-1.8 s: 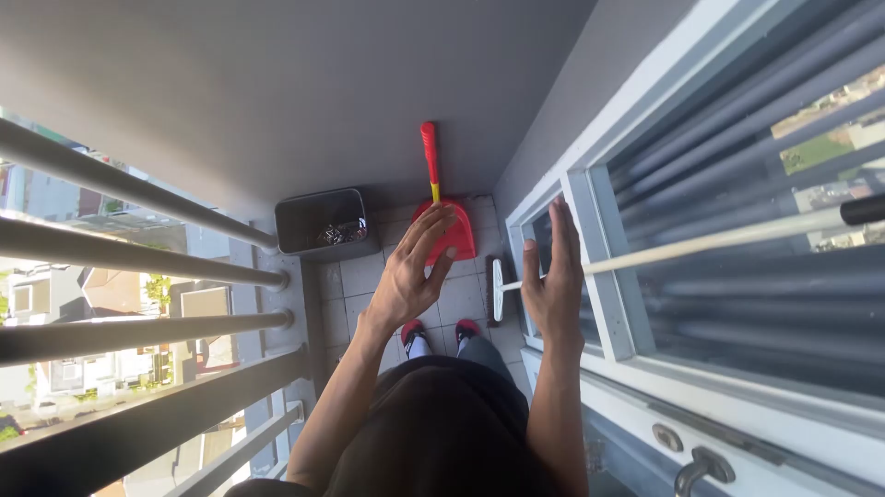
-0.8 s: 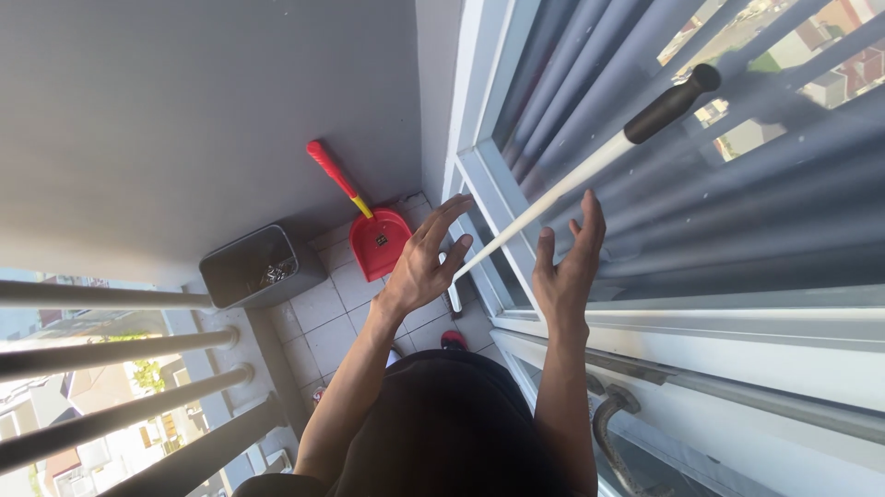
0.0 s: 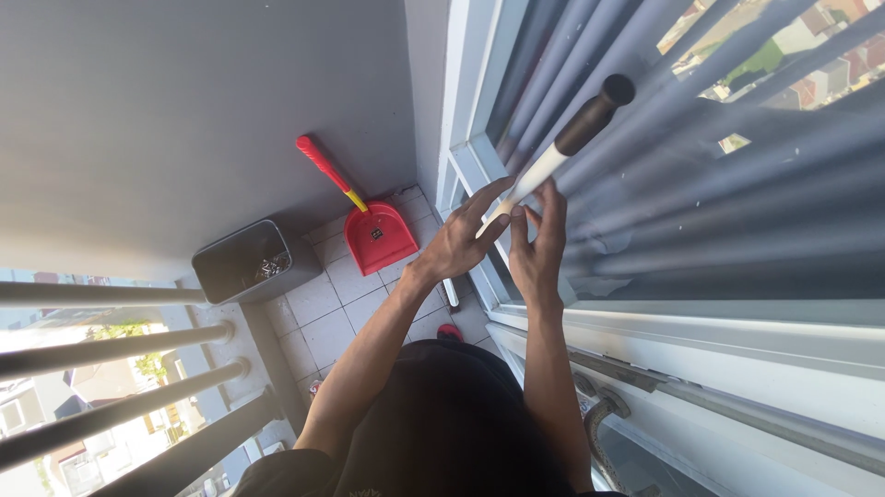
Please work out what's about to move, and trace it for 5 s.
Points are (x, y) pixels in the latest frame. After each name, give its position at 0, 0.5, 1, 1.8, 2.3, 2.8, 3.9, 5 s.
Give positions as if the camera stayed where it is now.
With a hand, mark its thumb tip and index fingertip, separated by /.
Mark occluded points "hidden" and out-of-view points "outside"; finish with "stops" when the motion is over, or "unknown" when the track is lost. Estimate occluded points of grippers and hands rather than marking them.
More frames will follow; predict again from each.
broom with white pole and black grip: (503, 208) (440, 227) (368, 278) (215, 367) (161, 411) (125, 453) outside outside
left hand: (508, 221)/(508, 178) (441, 244)/(433, 210) (364, 299)/(342, 273) (184, 401)/(143, 389) (117, 450)/(72, 444) outside outside outside
right hand: (515, 207)/(539, 175) (428, 231)/(432, 212) (327, 311)/(328, 281) (109, 444)/(117, 408) outside/(39, 473) outside outside outside

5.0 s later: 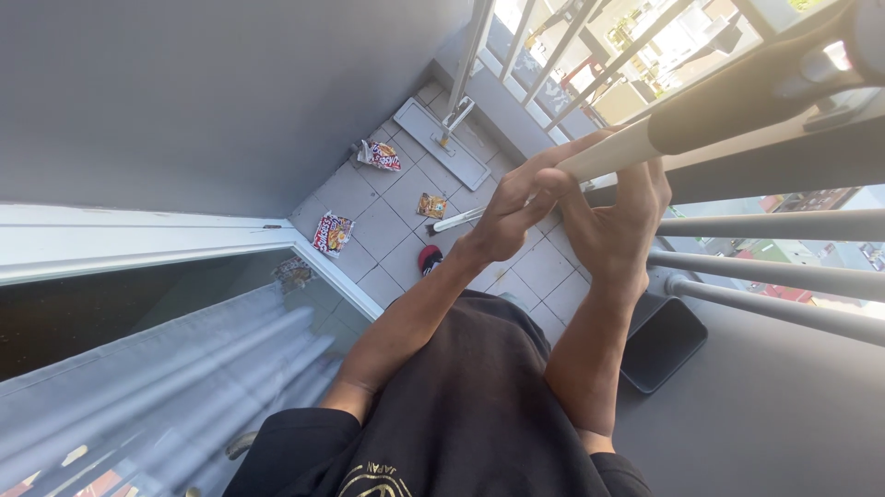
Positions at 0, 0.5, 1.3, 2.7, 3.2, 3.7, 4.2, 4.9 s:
broom with white pole and black grip: (550, 182) (578, 199) (705, 278) (709, 273) (644, 247) (618, 238) (620, 237) (600, 225)
left hand: (556, 186)/(585, 146) (565, 191)/(591, 145) (693, 254)/(723, 237) (769, 265)/(763, 260) (708, 229)/(707, 208) (688, 213)/(683, 192) (689, 217)/(687, 194) (645, 201)/(638, 192)
right hand: (536, 167)/(584, 146) (557, 208)/(577, 181) (678, 283)/(712, 256) (664, 256)/(693, 227) (599, 243)/(599, 215) (576, 248)/(579, 219) (581, 240)/(581, 213) (573, 219)/(568, 202)

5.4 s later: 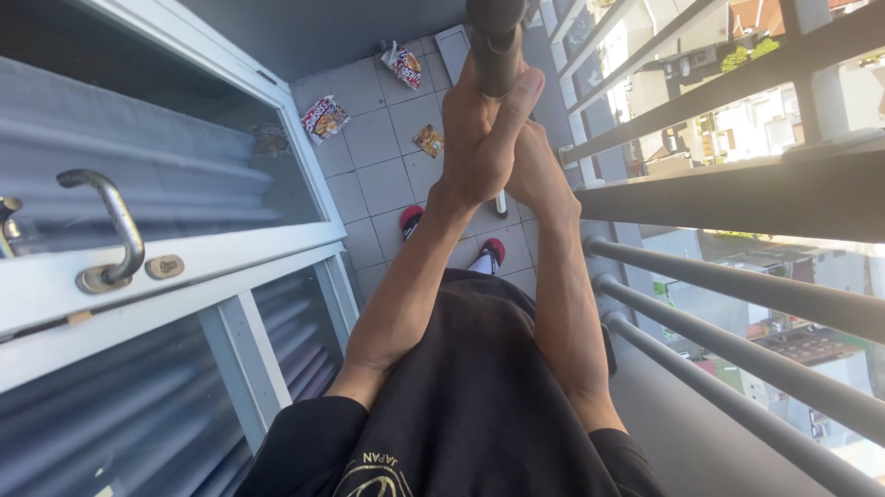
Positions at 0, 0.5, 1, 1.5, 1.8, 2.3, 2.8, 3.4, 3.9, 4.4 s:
broom with white pole and black grip: (498, 135) (492, 150) (505, 160) (503, 168) (498, 161) (482, 135) (438, 113) (382, 87) (331, 64) (313, 49)
crumpled red and white noodle wrapper: hidden hidden (446, 194) hidden hidden hidden (428, 168) (385, 150) (340, 138) (325, 125)
left hand: (530, 84)/(531, 63) (532, 95)/(525, 71) (569, 119)/(561, 84) (539, 121)/(531, 97) (493, 96)/(491, 94) (478, 58)/(481, 67) (430, 22)/outside outside outside outside
right hand: (478, 142)/(482, 124) (472, 156)/(471, 135) (476, 168)/(482, 138) (482, 169)/(479, 133) (473, 164)/(477, 145) (463, 136)/(467, 124) (426, 119)/(427, 107) (389, 102)/(385, 85) (341, 98)/(345, 88) (329, 79)/(335, 76)

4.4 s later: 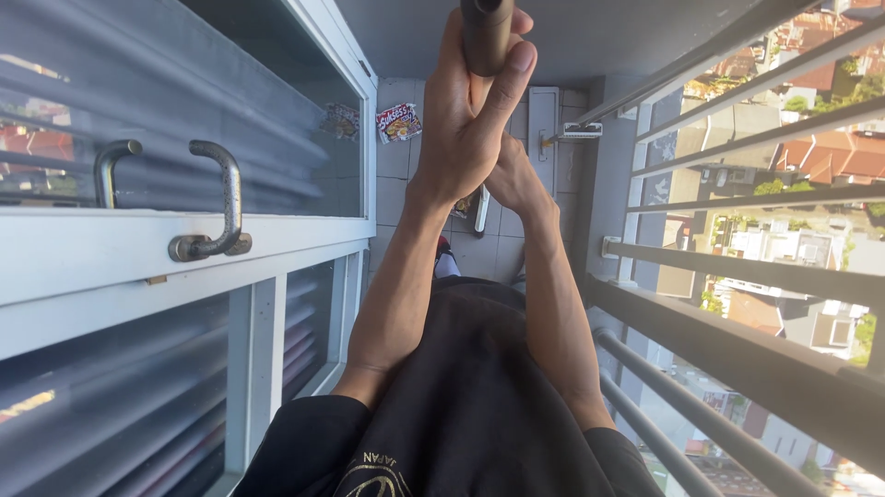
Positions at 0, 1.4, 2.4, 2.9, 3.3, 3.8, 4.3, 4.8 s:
broom with white pole and black grip: (484, 138) (586, 132) (538, 124) (541, 126) (560, 126) (582, 152) (586, 164) (567, 155)
left hand: (522, 64)/(517, 33) (685, 19)/(646, 1) outside (645, 21)/outside (666, 38)/outside (687, 116)/(668, 95) (683, 178)/(655, 160) (645, 83)/(612, 109)
right hand: (469, 148)/(471, 142) (541, 144)/(538, 113) (493, 138)/(494, 112) (492, 159)/(491, 133) (514, 155)/(507, 127) (537, 175)/(531, 144) (551, 183)/(536, 149) (531, 163)/(528, 144)

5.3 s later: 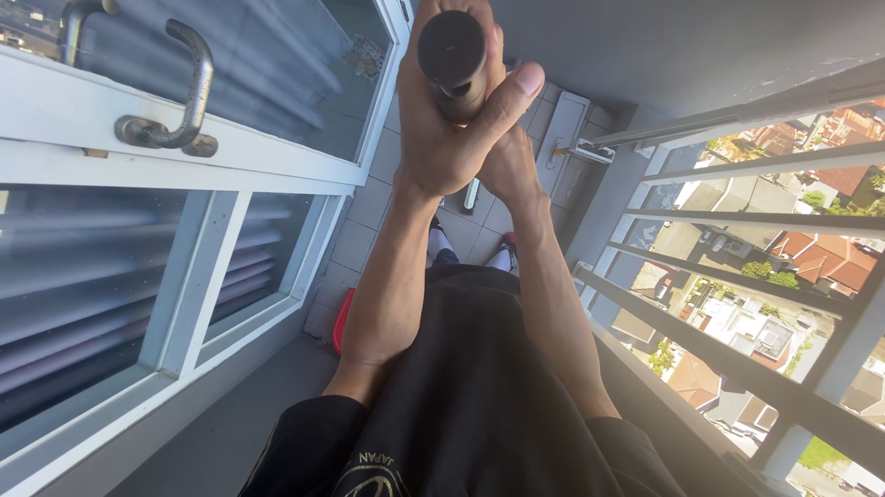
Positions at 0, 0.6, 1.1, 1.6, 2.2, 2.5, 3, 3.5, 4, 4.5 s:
broom with white pole and black grip: (477, 138) (416, 110) (412, 99) (448, 78) (547, 4) outside outside outside outside outside
left hand: (532, 80)/(497, 51) (460, 40)/outside (418, 23)/(416, 34) outside/(461, 5) outside outside outside outside outside outside
right hand: (460, 134)/(464, 110) (415, 110)/(418, 89) (415, 100)/(423, 78) (450, 84)/(461, 45) outside outside outside outside (467, 1)/outside (415, 26)/(409, 1)

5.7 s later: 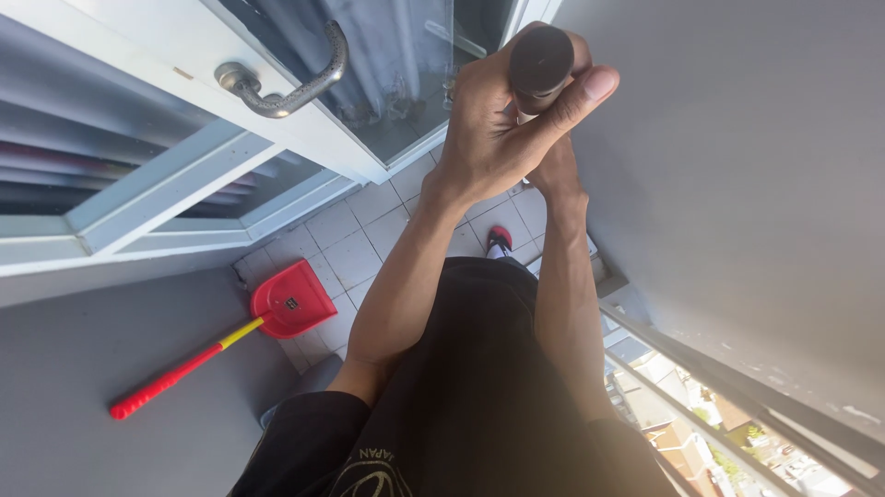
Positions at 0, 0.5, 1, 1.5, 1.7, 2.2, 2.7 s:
broom with white pole and black grip: (530, 138) (552, 120) (566, 120) (550, 140) (544, 140) (492, 150) (456, 177)
crumpled red and white noodle wrapper: hidden hidden hidden hidden hidden (487, 219) (453, 245)
left hand: (603, 89)/(581, 94) (628, 70)/(606, 79) (645, 63)/(619, 63) (616, 76)/(598, 73) (600, 72)/(584, 72) (537, 80)/(523, 76) (487, 122)/(477, 119)
right hand: (500, 112)/(514, 87) (511, 97)/(516, 79) (514, 112)/(521, 69) (500, 137)/(495, 93) (493, 132)/(487, 89) (453, 154)/(447, 119) (427, 181)/(425, 151)

